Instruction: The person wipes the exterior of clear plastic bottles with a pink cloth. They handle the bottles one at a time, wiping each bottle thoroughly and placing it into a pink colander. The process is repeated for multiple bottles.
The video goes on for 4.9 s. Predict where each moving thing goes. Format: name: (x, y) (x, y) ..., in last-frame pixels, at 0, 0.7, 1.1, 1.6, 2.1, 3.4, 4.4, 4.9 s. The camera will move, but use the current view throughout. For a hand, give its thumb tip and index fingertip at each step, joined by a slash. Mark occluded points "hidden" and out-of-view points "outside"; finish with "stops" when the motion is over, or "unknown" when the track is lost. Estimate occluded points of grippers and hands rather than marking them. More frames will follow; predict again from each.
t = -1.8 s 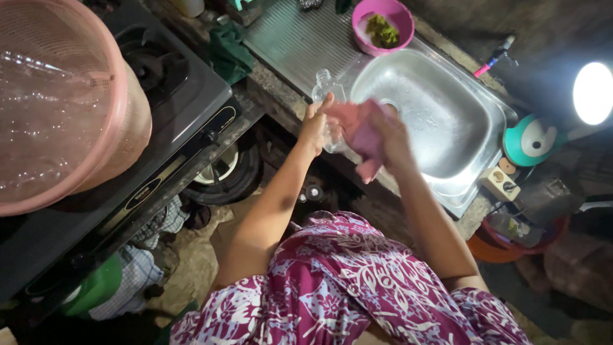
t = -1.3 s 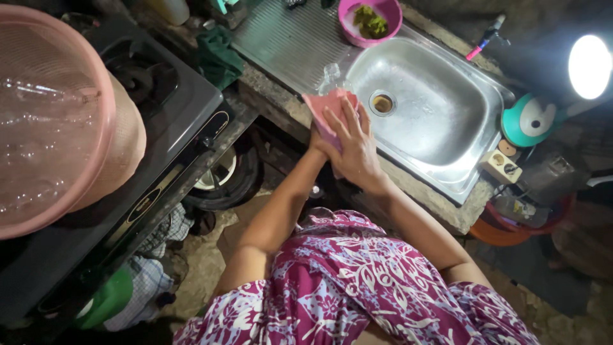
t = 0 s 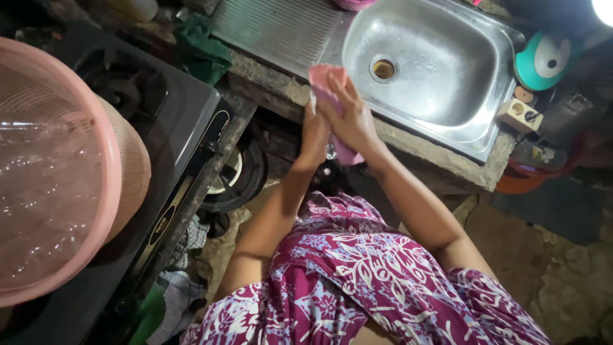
clear plastic bottle: (327, 117) (343, 129) (341, 135) (337, 127) (306, 115) (302, 98) (337, 129) (332, 128)
pink cloth: (332, 105) (355, 93) (354, 106) (351, 104) (331, 142) (340, 128) (329, 85) (332, 84)
left hand: (323, 101)/(328, 93) (322, 111)/(335, 111) (364, 148)/(326, 109) (330, 114)/(325, 104) (284, 88)/(317, 109) (279, 88)/(297, 86) (311, 113)/(340, 113) (351, 139)/(319, 103)
right hand: (322, 105)/(331, 78) (337, 82)/(331, 74) (339, 80)/(338, 82) (352, 80)/(339, 88) (322, 138)/(324, 112) (341, 112)/(338, 96) (319, 79)/(314, 77) (315, 77)/(313, 68)

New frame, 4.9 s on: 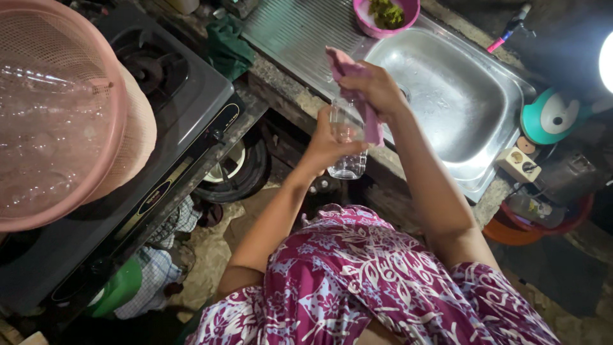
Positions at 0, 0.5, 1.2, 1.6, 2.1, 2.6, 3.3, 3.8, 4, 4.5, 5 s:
clear plastic bottle: (348, 134) (343, 130) (320, 105) (334, 128) (339, 126) (342, 124) (327, 103) (344, 117) (352, 120) (353, 126) (337, 105)
pink cloth: (356, 91) (360, 94) (315, 121) (337, 99) (353, 89) (351, 83) (348, 107) (355, 96) (365, 80) (371, 86) (360, 97)
left hand: (364, 148)/(339, 107) (359, 140)/(328, 99) (311, 94)/(319, 89) (320, 106)/(323, 100) (329, 106)/(326, 102) (362, 145)/(325, 94) (324, 90)/(316, 82) (334, 95)/(329, 80) (337, 97)/(347, 87) (375, 128)/(343, 82) (330, 88)/(335, 89)
right hand: (342, 81)/(341, 72) (342, 83)/(345, 68) (311, 144)/(311, 116) (319, 85)/(325, 61) (338, 72)/(331, 68) (350, 52)/(343, 68) (334, 98)/(341, 79) (332, 75)/(341, 47) (356, 56)/(349, 52) (374, 43)/(362, 57) (350, 82)/(346, 83)

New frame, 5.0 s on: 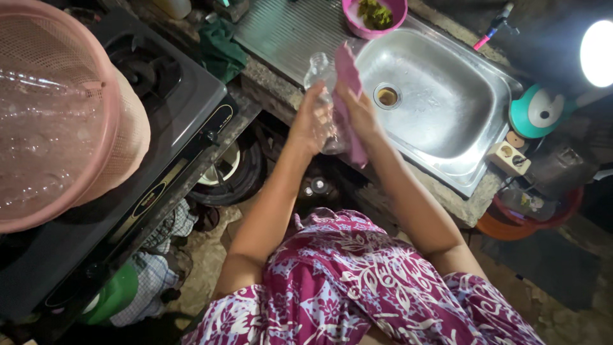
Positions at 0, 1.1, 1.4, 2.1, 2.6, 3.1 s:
clear plastic bottle: (327, 104) (316, 110) (318, 104) (342, 125) (348, 130) (347, 134)
pink cloth: (350, 96) (326, 125) (357, 123) (349, 97) (369, 95) (371, 108)
left hand: (319, 88)/(325, 89) (297, 75)/(322, 82) (297, 79)/(308, 91) (326, 102)/(323, 91) (331, 104)/(335, 102) (365, 139)/(338, 102)
right hand: (339, 82)/(335, 83) (327, 141)/(321, 122) (355, 121)/(353, 104) (342, 80)/(341, 66) (355, 70)/(344, 68) (369, 60)/(360, 57)

